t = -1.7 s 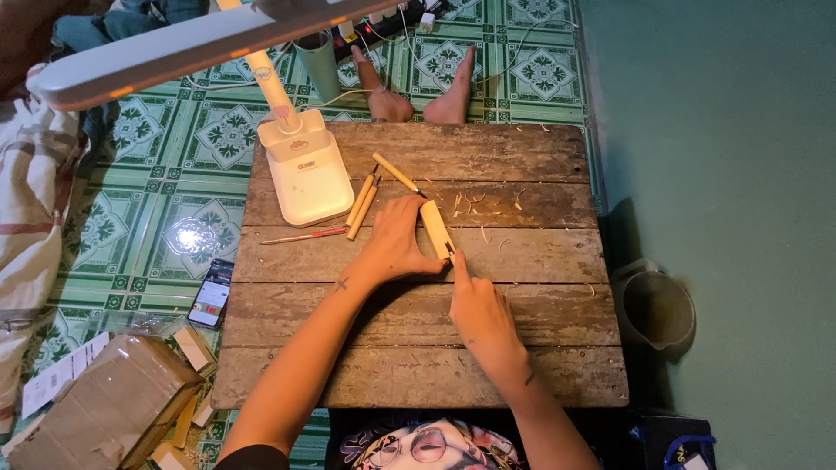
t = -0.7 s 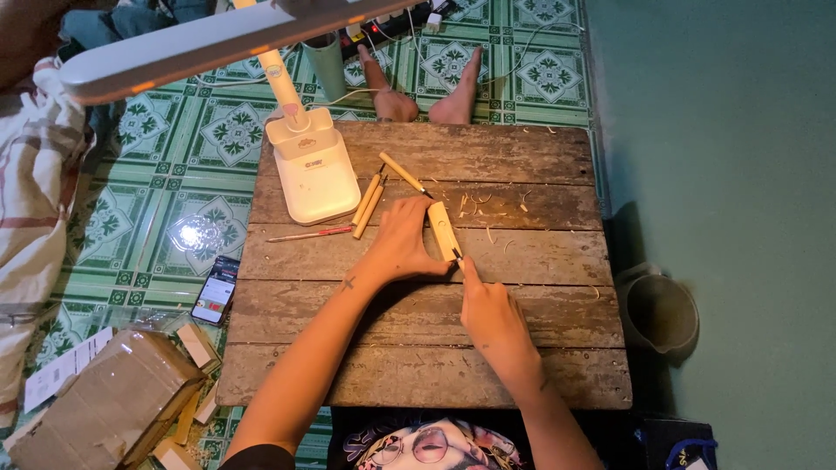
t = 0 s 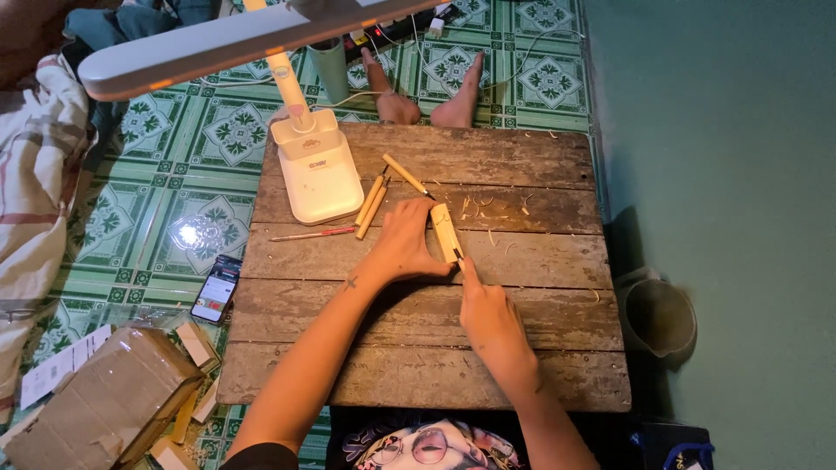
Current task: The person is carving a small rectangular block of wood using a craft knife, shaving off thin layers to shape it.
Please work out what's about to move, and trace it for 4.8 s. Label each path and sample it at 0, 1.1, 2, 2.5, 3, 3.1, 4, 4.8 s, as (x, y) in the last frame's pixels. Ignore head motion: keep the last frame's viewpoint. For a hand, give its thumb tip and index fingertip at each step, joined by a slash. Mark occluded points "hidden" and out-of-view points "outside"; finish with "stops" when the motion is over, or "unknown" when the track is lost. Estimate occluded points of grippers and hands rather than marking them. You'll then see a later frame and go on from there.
wooden-handled carving knife: (464, 269) (460, 254) (463, 265) (455, 243) (466, 271) (466, 270) (462, 261) (464, 261)
right hand: (470, 284)/(467, 256) (464, 274)/(461, 243) (468, 281)/(466, 253) (458, 261)/(455, 230) (473, 289)/(470, 263) (472, 289)/(470, 263) (465, 277)/(463, 252) (466, 273)/(467, 270)

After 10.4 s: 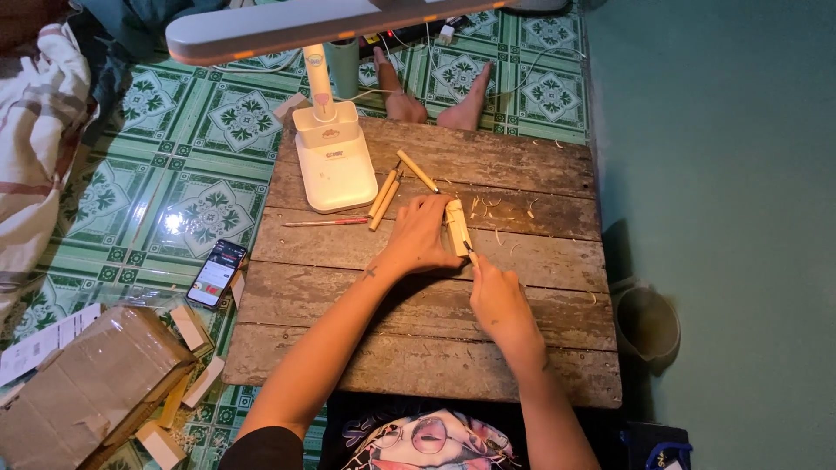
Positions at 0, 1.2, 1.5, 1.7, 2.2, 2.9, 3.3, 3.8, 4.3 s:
small rectangular wood block: (457, 227) (458, 230) (458, 230) (458, 231) (454, 225) (418, 190) (419, 186) (424, 192) (433, 198)
wooden-handled carving knife: (473, 258) (491, 255) (469, 242) (485, 213) (484, 220) (458, 228) stops
left hand: (457, 265)/(452, 200) (458, 266)/(452, 200) (459, 268)/(449, 191) (458, 267)/(447, 191) (460, 262)/(447, 193) (436, 224)/(395, 156) (437, 219)/(391, 154) (461, 233)/(395, 152) (459, 227)/(412, 161)
right hand: (478, 264)/(477, 259) (492, 259)/(485, 251) (481, 250)/(469, 235) (494, 223)/(484, 205) (488, 226)/(481, 220) (462, 240)/(450, 223) (457, 244)/(450, 223) stops

